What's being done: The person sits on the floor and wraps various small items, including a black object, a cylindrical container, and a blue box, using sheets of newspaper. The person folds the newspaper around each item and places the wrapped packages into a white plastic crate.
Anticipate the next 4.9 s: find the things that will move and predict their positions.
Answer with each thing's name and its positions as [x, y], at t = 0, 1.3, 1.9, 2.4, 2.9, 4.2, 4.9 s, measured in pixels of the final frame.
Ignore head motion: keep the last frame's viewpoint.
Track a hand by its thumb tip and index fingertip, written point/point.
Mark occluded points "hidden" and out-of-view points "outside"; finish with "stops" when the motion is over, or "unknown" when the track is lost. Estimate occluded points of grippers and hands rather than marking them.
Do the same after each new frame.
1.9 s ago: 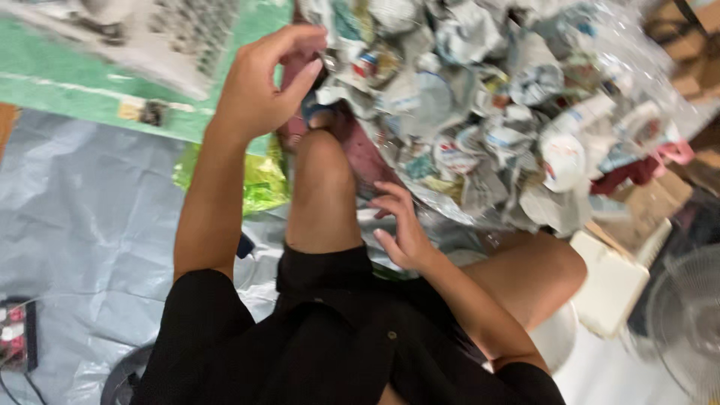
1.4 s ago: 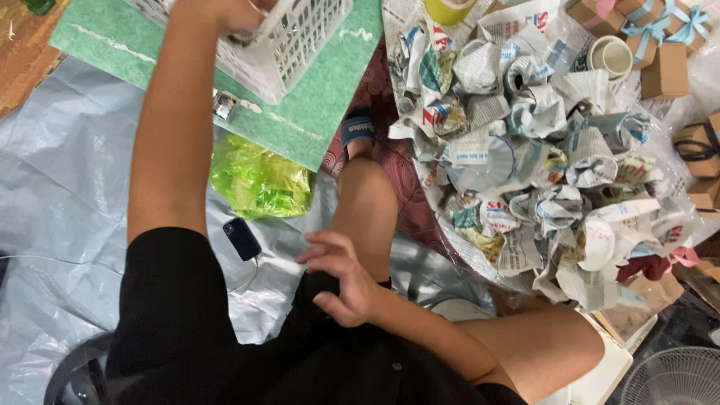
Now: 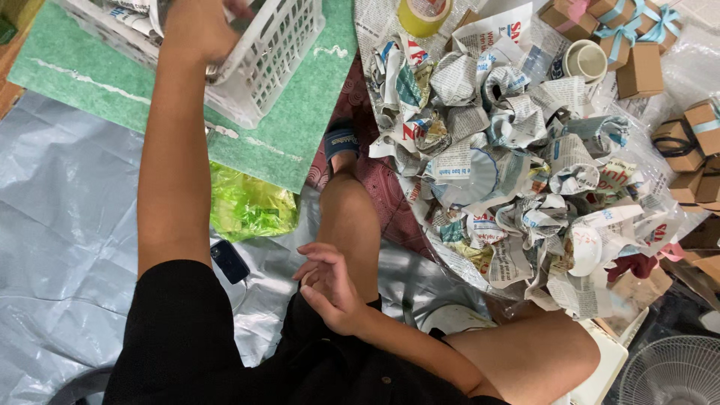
newspaper piece with blue droplet logo: hidden hidden hidden hidden hidden [254, 12] [506, 265]
left hand: [233, 26]/[240, 15] [223, 27]/[210, 7] [207, 63]/[205, 57] [209, 59]/[205, 53] [217, 43]/[212, 38] [285, 24]/[265, 33] [502, 288]/[496, 276]
right hand: [304, 290]/[310, 257] [304, 290]/[311, 257] [307, 285]/[312, 253] [311, 279]/[316, 250] [312, 277]/[314, 247] [362, 268]/[369, 240] [497, 282]/[511, 274]

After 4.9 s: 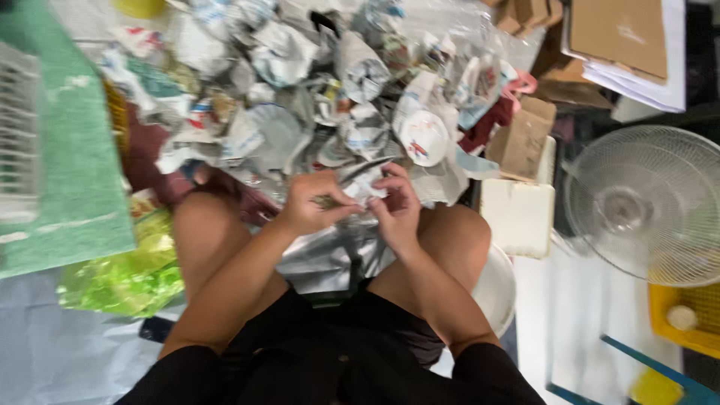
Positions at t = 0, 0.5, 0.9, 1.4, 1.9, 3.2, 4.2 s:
newspaper piece with blue droplet logo: [362, 182] [365, 173] [344, 181] [350, 170] [356, 201] [374, 182] [349, 141]
left hand: [361, 210]/[348, 203] [346, 191]/[335, 188] [339, 182]/[333, 164] [338, 174]/[328, 165] [325, 177]/[324, 171] [349, 176]/[333, 179] [292, 146]/[260, 115]
right hand: [371, 199]/[379, 184] [394, 188]/[394, 192] [359, 208]/[366, 205] [372, 195]/[376, 198] [415, 186]/[411, 187] [428, 217]/[421, 205] [422, 183]/[425, 164]

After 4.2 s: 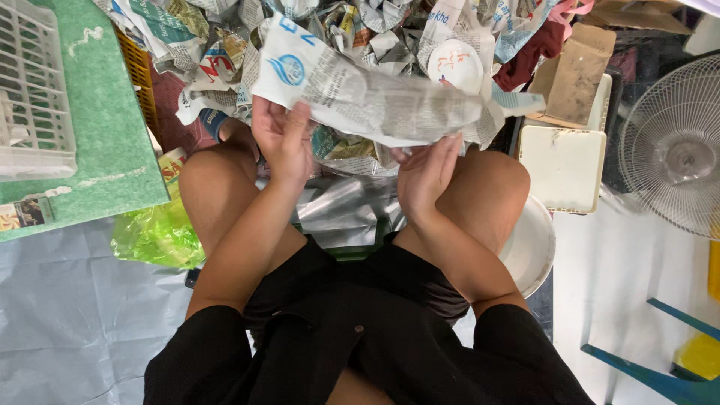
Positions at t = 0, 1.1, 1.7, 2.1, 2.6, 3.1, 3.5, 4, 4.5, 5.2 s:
small white ribbed cup: hidden hidden hidden outside outside outside outside [297, 281] [323, 234] [258, 260]
newspaper piece with blue droplet logo: [366, 96] [343, 145] [352, 173] [355, 184] [349, 158] [347, 158] [371, 171] [348, 180] [287, 236] [273, 292]
left hand: [303, 101]/[271, 69] [303, 102]/[287, 81] [332, 128]/[330, 113] [339, 152]/[350, 134] [338, 144]/[339, 135] [340, 141]/[340, 132] [367, 157]/[365, 147] [341, 182]/[337, 169] [258, 219]/[263, 209] [224, 253]/[221, 241]
right hand: [445, 141]/[450, 120] [394, 129]/[384, 130] [413, 7]/outside outside outside outside outside [324, 302]/[322, 283] [328, 255]/[327, 247] [281, 275]/[266, 276]

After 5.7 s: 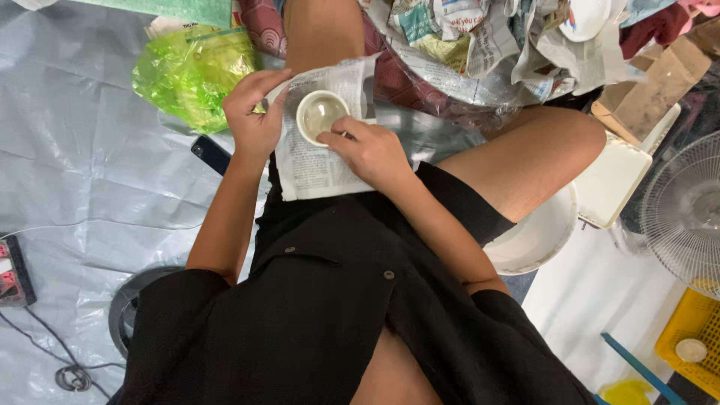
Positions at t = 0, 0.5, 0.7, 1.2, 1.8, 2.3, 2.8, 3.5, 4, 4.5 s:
small white ribbed cup: [322, 117] [327, 136] [329, 133] [327, 135] [330, 125] [327, 130] [314, 165] [311, 156] [312, 150] hidden
newspaper piece with blue droplet logo: [321, 152] [332, 129] [339, 134] [328, 149] [327, 149] [333, 157] [316, 166] [306, 143] [308, 135] [308, 137]
left hand: [289, 86]/[289, 72] [311, 137]/[318, 117] [315, 131]/[315, 120] [316, 125]/[316, 115] [331, 106]/[339, 86] [318, 106]/[332, 91] [310, 137]/[325, 121] [294, 181]/[292, 171] [297, 144]/[290, 142] [300, 140]/[279, 104]
right hand: [334, 145]/[322, 138] [335, 154]/[338, 136] [371, 107]/[393, 74] [337, 127]/[334, 116] [359, 162]/[376, 134] [364, 144]/[364, 145] [336, 183]/[325, 157] [317, 161]/[334, 128] [322, 161]/[322, 135] [321, 163]/[323, 103]

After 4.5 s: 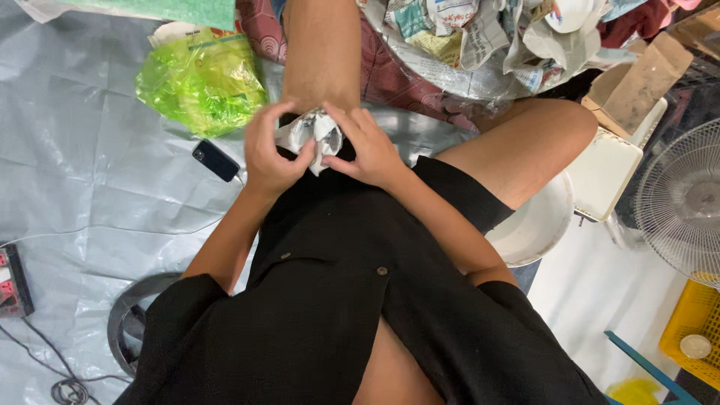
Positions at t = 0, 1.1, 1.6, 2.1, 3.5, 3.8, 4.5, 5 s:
newspaper piece with blue droplet logo: [315, 136] outside outside outside outside outside hidden hidden
large newspaper sheet with red Saigon masthead: hidden hidden hidden hidden hidden outside [329, 40] [304, 40]
left hand: [307, 140]/[288, 106] outside unknown
right hand: [326, 163]/[328, 106] [407, 71]/[446, 9] [425, 65]/[456, 19] [419, 73]/[436, 37] [269, 113]/[253, 68] [288, 92]/[280, 55] [362, 62]/[373, 78] [361, 71]/[387, 62]

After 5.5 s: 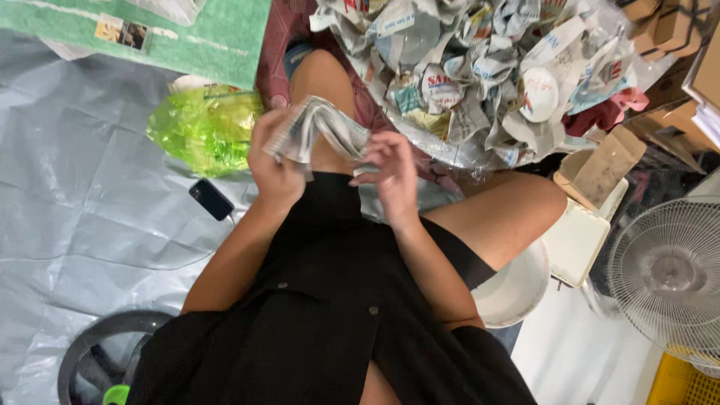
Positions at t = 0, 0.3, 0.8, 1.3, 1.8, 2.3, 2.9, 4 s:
large newspaper sheet with red Saigon masthead: [318, 133] [358, 147] [324, 131] [346, 160] [368, 179] [389, 150] [376, 141] [324, 138]
left hand: [296, 146]/[295, 120] [333, 154]/[330, 141] [273, 115]/[255, 91] [328, 158]/[335, 140] [351, 159]/[316, 132] [340, 135]/[322, 104] [361, 126]/[334, 92] [302, 148]/[296, 118]
right hand: [384, 177]/[378, 142] [367, 162]/[399, 125] [377, 159]/[385, 143] [368, 163]/[383, 157] [421, 147]/[410, 149] [451, 140]/[439, 126] [428, 144]/[411, 131] [419, 159]/[412, 167]

